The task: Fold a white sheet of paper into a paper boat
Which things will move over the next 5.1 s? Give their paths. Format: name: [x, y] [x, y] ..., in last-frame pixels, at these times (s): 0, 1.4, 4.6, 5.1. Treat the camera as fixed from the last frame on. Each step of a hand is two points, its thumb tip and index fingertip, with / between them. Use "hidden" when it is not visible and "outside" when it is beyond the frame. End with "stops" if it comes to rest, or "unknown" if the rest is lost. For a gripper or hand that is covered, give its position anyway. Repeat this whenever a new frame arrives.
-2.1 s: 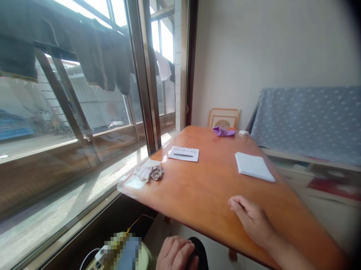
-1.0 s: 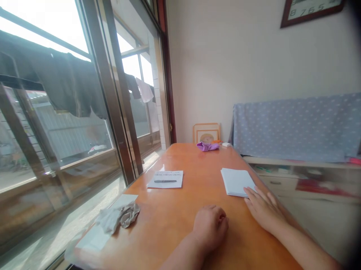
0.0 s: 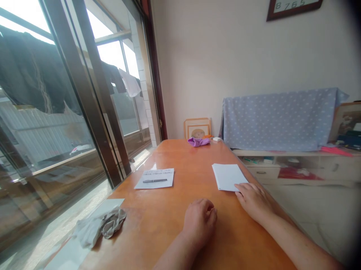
white sheet of paper: [230, 176] [211, 197] [211, 207] [211, 207]
stack of white paper: [230, 178] [230, 178] [225, 163] [171, 178]
right hand: [240, 193]/[235, 188] [241, 202]/[232, 200] [232, 168]/[232, 163] [191, 180]/[194, 179]

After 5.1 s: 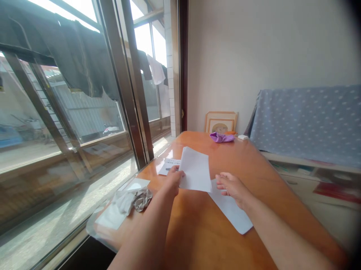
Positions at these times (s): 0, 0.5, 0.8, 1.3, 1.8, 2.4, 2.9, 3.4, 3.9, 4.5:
white sheet of paper: [230, 206] [229, 200] [227, 200] [226, 211] [233, 235] [228, 220] [243, 220] [237, 217] [238, 227] [236, 233]
stack of white paper: [195, 170] [174, 179] stops
left hand: [185, 172]/[184, 169] [164, 175]/[161, 175] [170, 178]/[169, 175] [220, 237]/[227, 221] outside outside/[238, 251] outside/[262, 267] outside outside/[235, 240] [234, 247]/[217, 217]
right hand: [217, 176]/[218, 175] [235, 200]/[234, 195] [242, 206]/[240, 200] [248, 235]/[244, 235] outside/[260, 255] outside/[317, 247] [269, 255]/[256, 237] [272, 267]/[252, 242] outside/[255, 254] [266, 246]/[265, 250]

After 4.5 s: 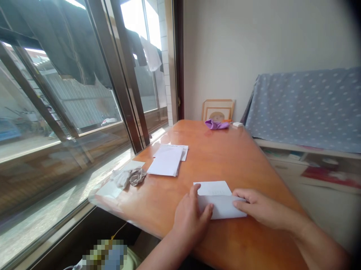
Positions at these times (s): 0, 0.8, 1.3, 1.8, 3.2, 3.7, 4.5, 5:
white sheet of paper: [219, 202] [224, 196] [223, 191] [225, 194] [225, 190] [225, 187] [221, 199] [221, 200]
left hand: [210, 207]/[199, 187] [229, 216]/[223, 211] [225, 205]/[227, 201] [209, 193]/[209, 184] [213, 182]/[208, 172] [213, 174]/[209, 181] [204, 186]/[200, 189] [204, 189]/[201, 188]
right hand: [235, 205]/[235, 209] [230, 193]/[231, 199] [230, 190]/[231, 196] [235, 192]/[238, 199] [234, 185]/[237, 188] [241, 175]/[239, 172] [235, 191]/[232, 183] [236, 191]/[233, 183]

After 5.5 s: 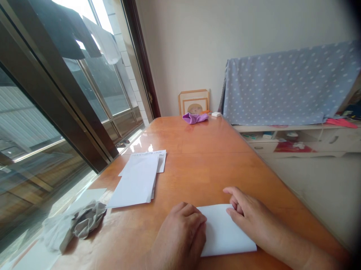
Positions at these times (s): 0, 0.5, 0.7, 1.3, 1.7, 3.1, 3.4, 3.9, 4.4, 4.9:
white sheet of paper: [221, 229] [220, 233] [219, 233] [220, 232] [220, 233] [217, 243] [215, 228] stops
left hand: [203, 226]/[210, 231] [211, 248]/[210, 238] [212, 252]/[210, 234] [208, 243]/[210, 231] [213, 246]/[211, 233] [202, 213]/[203, 221] [195, 205]/[191, 209] [195, 207]/[189, 208] [196, 209]/[191, 208] [196, 211]/[190, 210]
right hand: [232, 208]/[224, 194] [230, 208]/[224, 195] [230, 207]/[225, 196] [233, 207]/[224, 195] [232, 208]/[225, 197] [230, 211]/[232, 217] [232, 203]/[235, 211] [231, 200]/[234, 209] [231, 203]/[234, 211] [230, 204]/[234, 212]

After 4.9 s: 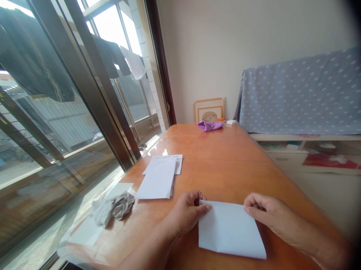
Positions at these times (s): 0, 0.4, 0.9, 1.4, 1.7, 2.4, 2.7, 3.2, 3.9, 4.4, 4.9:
left hand: [212, 207]/[206, 207] [211, 209]/[206, 207] [206, 210]/[206, 209] [205, 210]/[208, 200] [209, 213]/[222, 215] [223, 222]/[221, 222] [222, 226]/[224, 222] [226, 227]/[227, 219] [230, 230]/[230, 214] [231, 233]/[232, 216] [230, 235]/[229, 221]
right hand: [244, 207]/[248, 215] [245, 207]/[248, 215] [246, 210]/[247, 216] [247, 211]/[248, 217] [246, 210]/[248, 217] [246, 210]/[248, 216] [246, 210]/[248, 216] [245, 208]/[247, 215] [245, 206]/[251, 213] [245, 205]/[250, 209] [251, 204]/[242, 203]

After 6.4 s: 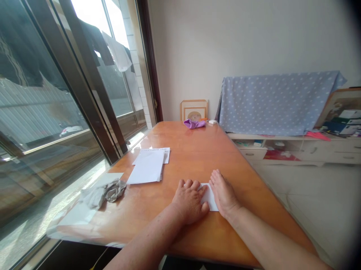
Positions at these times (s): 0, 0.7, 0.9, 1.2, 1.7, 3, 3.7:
white sheet of paper: [209, 197] [204, 197] [204, 197] [203, 197] [200, 196] [202, 198] [206, 198]
left hand: [208, 203]/[208, 188] [209, 203]/[207, 188] [208, 203]/[205, 189] [210, 205]/[203, 188] [232, 248]/[213, 204] [196, 199]/[198, 189] [192, 201]/[193, 187]

